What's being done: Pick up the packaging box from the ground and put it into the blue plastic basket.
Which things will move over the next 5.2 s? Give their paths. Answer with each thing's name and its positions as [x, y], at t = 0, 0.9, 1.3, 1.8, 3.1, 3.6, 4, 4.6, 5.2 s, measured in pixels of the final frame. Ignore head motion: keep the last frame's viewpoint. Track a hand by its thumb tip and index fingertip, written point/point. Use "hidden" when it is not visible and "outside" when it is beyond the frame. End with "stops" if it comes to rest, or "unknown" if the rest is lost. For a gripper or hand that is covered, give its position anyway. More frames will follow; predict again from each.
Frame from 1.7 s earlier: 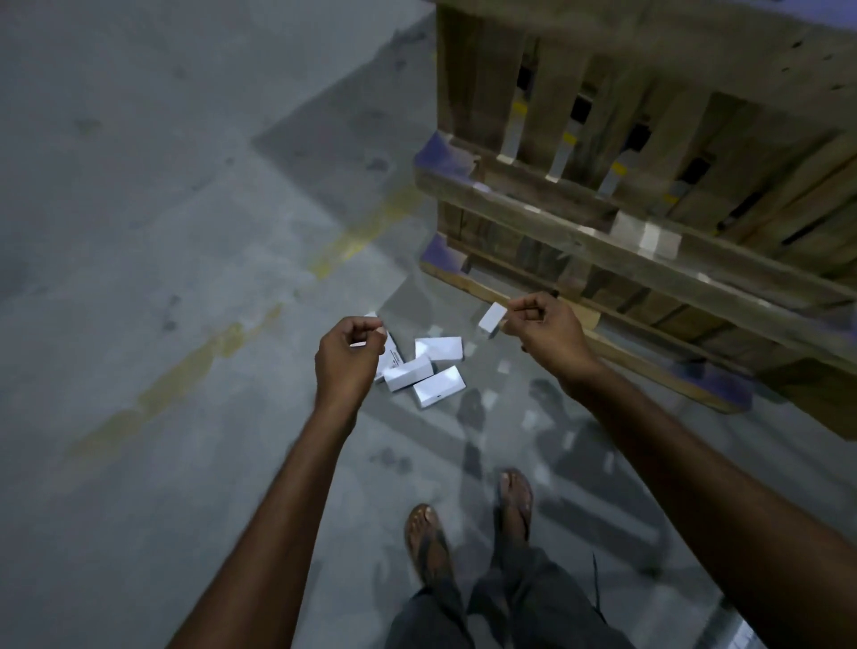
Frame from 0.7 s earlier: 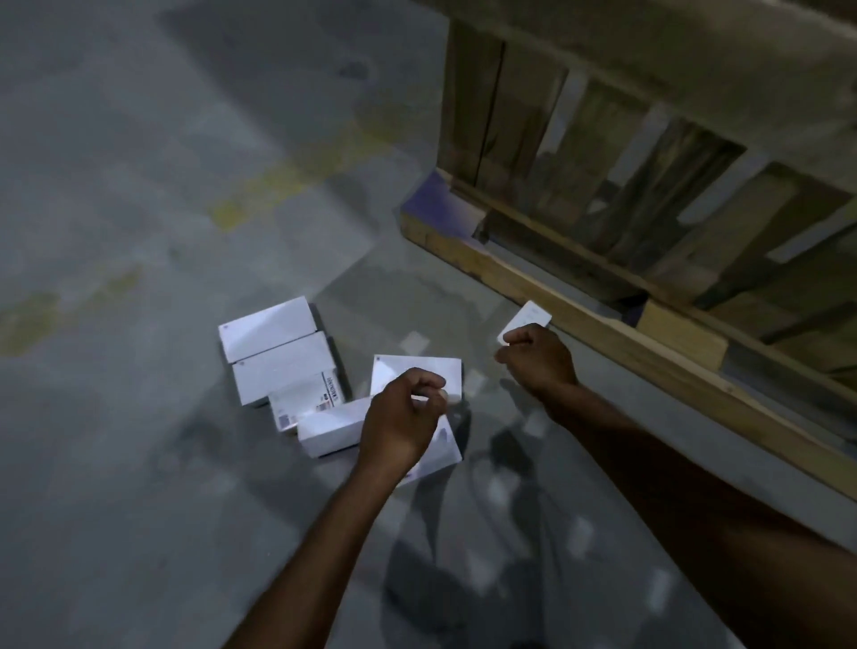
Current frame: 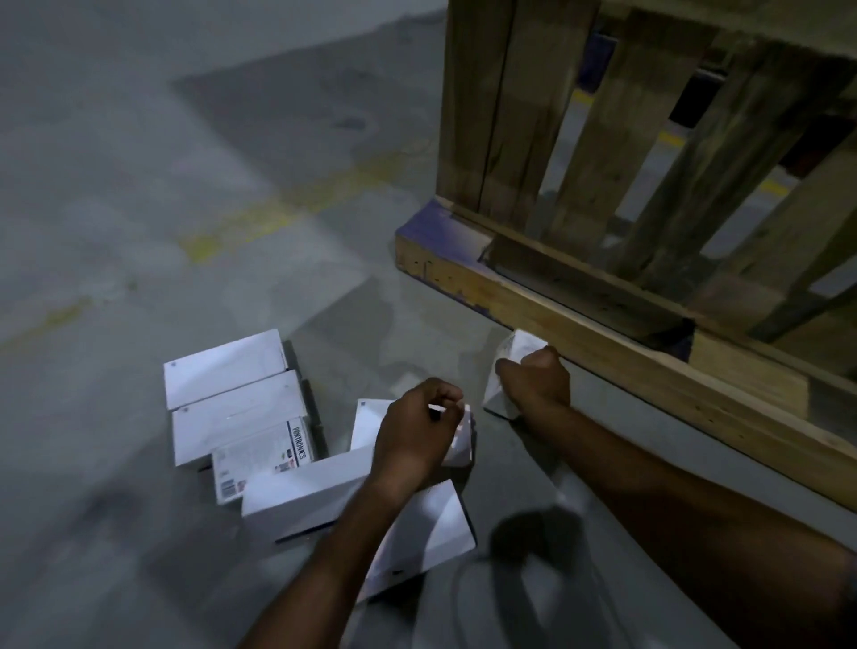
small white printed product box: [514, 371] [331, 365] [333, 371] [346, 310] hidden hidden hidden hidden hidden
small white Halley charger box: [262, 459] [267, 450] [308, 465] [287, 376] hidden hidden hidden hidden hidden
left hand: [456, 399]/[460, 399] [317, 447]/[258, 429] [361, 492]/[290, 430] [316, 381]/[270, 362] unknown
right hand: [499, 359]/[534, 353] [333, 372]/[353, 350] [336, 380]/[354, 357] [349, 351]/[341, 296] unknown

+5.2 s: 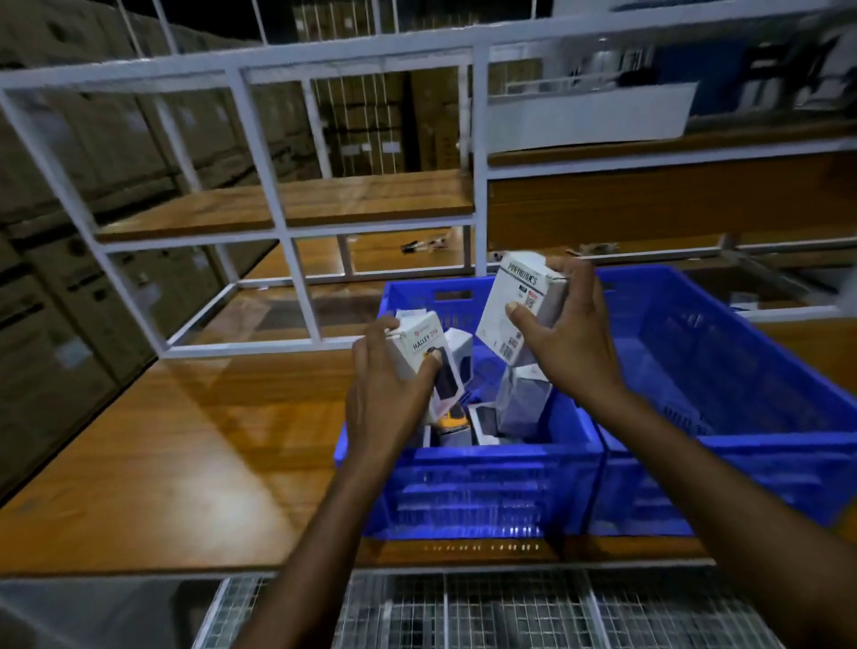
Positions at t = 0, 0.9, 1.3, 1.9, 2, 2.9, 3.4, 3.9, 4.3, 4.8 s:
small white printed product box: [521, 306] [494, 341] [507, 339] [524, 417] [524, 417] hidden hidden hidden hidden hidden
small white Halley charger box: [426, 359] [462, 398] [458, 430] [458, 430] [458, 430] hidden hidden hidden hidden hidden
left hand: [434, 354]/[399, 325] [457, 373]/[433, 358] [424, 408]/[408, 382] outside outside unknown
right hand: [516, 305]/[549, 270] [489, 325]/[496, 310] [481, 343]/[480, 333] outside outside unknown

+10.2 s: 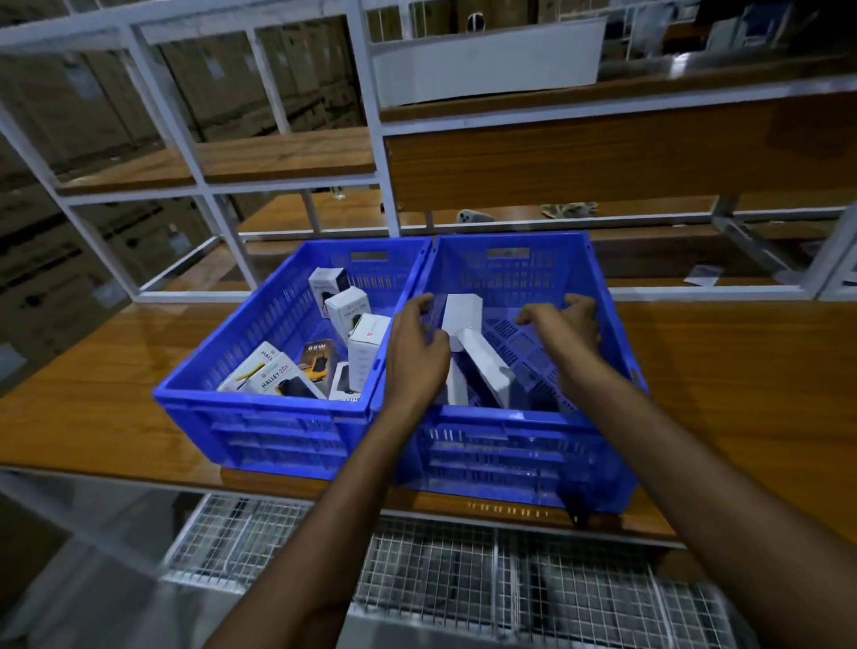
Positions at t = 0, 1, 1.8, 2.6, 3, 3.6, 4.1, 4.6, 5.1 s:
left hand: [436, 332]/[431, 298] outside unknown
right hand: [518, 314]/[562, 301] outside unknown

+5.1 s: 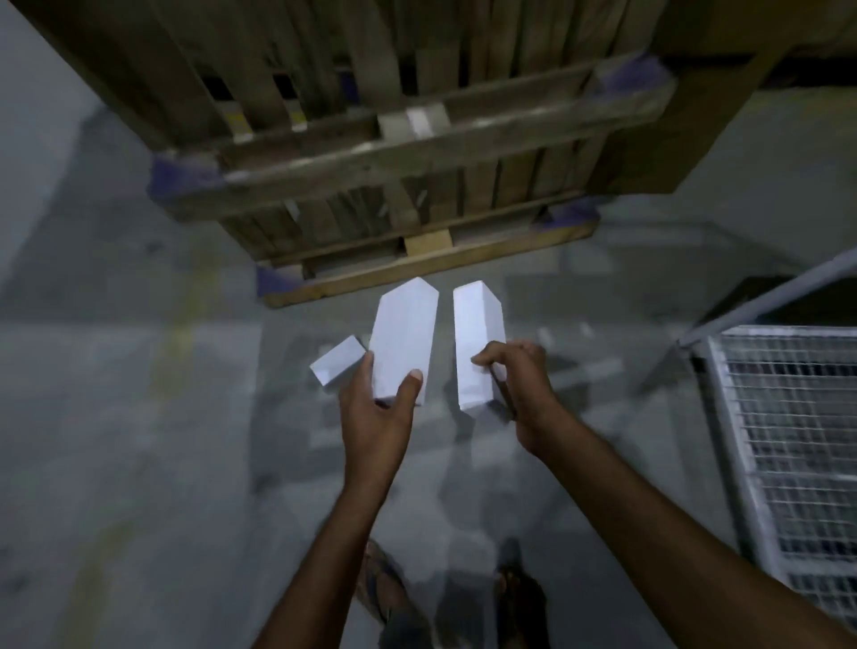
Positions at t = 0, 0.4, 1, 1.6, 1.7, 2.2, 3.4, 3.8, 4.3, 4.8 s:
long plain white box: [403, 340] [718, 260] hidden hidden hidden hidden hidden hidden hidden hidden
long plain white box: [479, 347] outside hidden hidden hidden hidden hidden hidden hidden hidden
left hand: [418, 372]/[373, 351] [787, 401]/[584, 267] unknown
right hand: [478, 360]/[493, 351] outside unknown

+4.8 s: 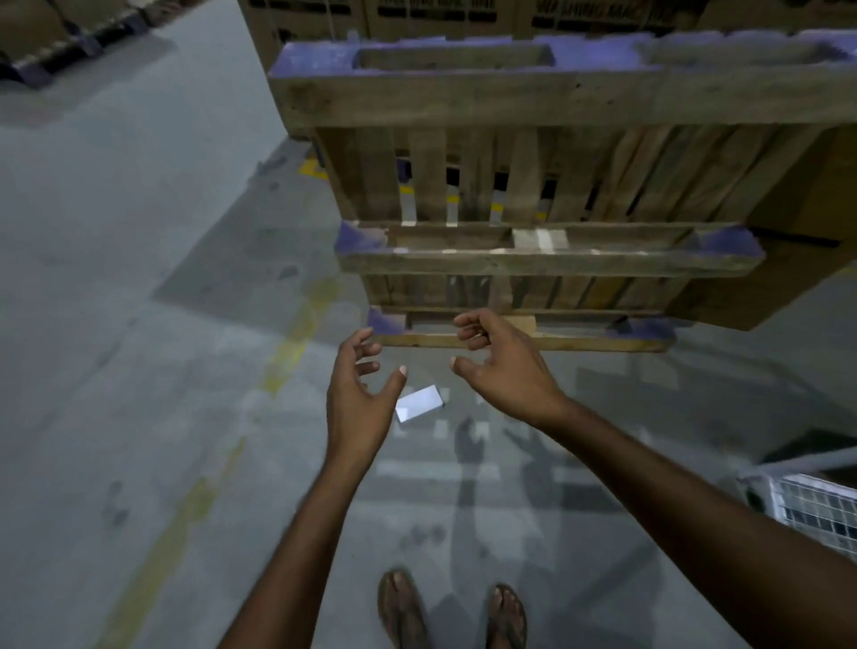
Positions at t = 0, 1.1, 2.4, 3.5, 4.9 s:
long plain white box: [419, 403] [419, 403] [428, 414] outside hidden
left hand: [404, 368]/[374, 331] [415, 434]/[403, 420] [411, 437]/[408, 424] [657, 410]/[666, 403] unknown
right hand: [447, 359]/[454, 324] [435, 429]/[433, 411] [445, 433]/[444, 402] [784, 487]/[851, 446] unknown

